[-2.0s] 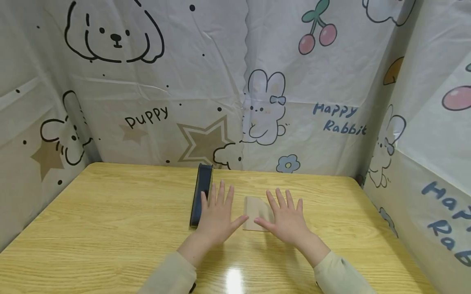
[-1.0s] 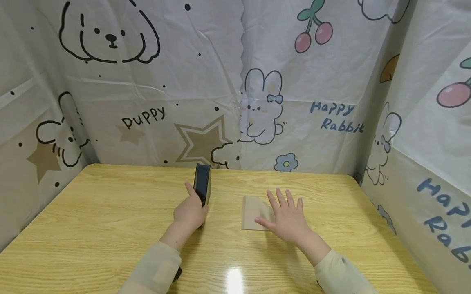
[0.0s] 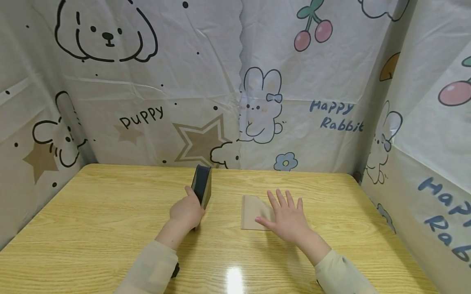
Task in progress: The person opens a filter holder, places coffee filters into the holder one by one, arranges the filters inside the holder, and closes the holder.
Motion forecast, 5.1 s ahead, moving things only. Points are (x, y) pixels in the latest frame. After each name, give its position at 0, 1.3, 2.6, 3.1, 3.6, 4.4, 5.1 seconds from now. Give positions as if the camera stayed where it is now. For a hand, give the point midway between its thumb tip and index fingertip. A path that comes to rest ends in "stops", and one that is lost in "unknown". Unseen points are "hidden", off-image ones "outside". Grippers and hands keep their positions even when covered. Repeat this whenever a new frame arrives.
black filter holder with clear lid: (202, 193) (206, 202) (210, 217) (213, 221) stops
left hand: (191, 195) (194, 207) (192, 217) (194, 220) (194, 220) (191, 225) (189, 226)

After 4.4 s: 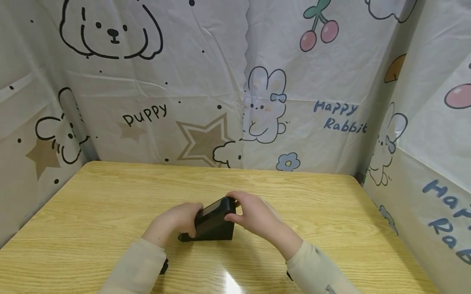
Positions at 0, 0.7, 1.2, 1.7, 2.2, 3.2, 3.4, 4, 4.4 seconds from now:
black filter holder with clear lid: (215, 221) (215, 221) (218, 221) (223, 221) (225, 221) (225, 220) (225, 220) (223, 221) (220, 225)
left hand: (194, 224) (192, 225) (192, 227) (193, 226) (193, 225) (195, 221) (195, 219) (199, 214) (202, 215)
right hand: (221, 204) (224, 206) (230, 206) (238, 210) (242, 211) (247, 216) (247, 218) (246, 227) (241, 237)

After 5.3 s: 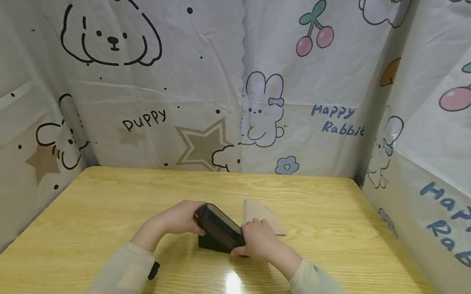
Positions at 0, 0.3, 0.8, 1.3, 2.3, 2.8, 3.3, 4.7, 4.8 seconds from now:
black filter holder with clear lid: (218, 230) (216, 231) (217, 233) (221, 233) (209, 230) (205, 228) stops
left hand: (205, 222) (206, 223) (205, 224) (203, 224) (183, 218) (178, 216) (178, 216) (176, 212) (176, 213)
right hand: (233, 243) (216, 227) (215, 219) (223, 207) (244, 213) (247, 216) (250, 216) (272, 210) (272, 206)

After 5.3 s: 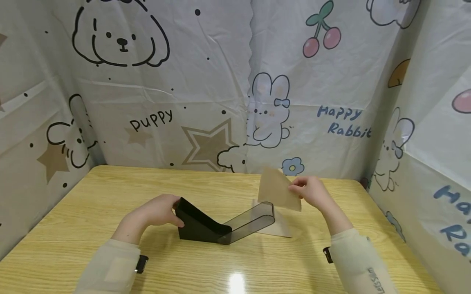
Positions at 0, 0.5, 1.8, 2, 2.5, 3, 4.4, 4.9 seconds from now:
brown paper coffee filter: (277, 191) (271, 180) (238, 186) (233, 190) (226, 197) (222, 200) (215, 208) (211, 213)
right hand: (283, 187) (279, 176) (247, 183) (241, 186) (236, 192) (231, 196) (224, 203) (221, 209)

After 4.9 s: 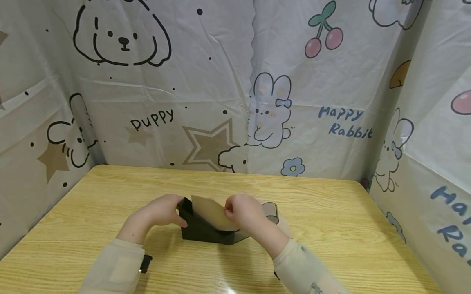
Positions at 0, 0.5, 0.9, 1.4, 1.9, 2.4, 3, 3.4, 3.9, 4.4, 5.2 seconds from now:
brown paper coffee filter: (278, 222) (278, 222) (278, 222) (278, 222) (278, 222) (278, 222) (273, 216) (279, 208) (282, 185) (281, 176) (269, 180)
right hand: (222, 210) (219, 212) (218, 214) (218, 211) (267, 177) (276, 212) (273, 211) (279, 202) (281, 182) (278, 173) (262, 178)

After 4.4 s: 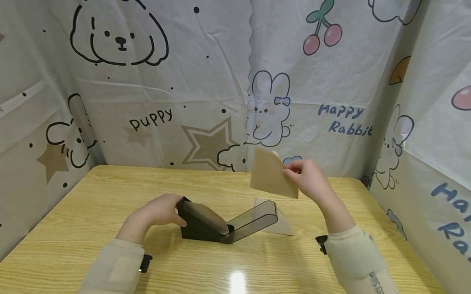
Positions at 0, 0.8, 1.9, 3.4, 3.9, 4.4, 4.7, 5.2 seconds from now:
brown paper coffee filter: (272, 175) (254, 179) (228, 192) (217, 209) (216, 213) stops
right hand: (277, 171) (261, 176) (236, 188) (225, 208) (223, 212) (222, 216) (220, 217) (223, 214)

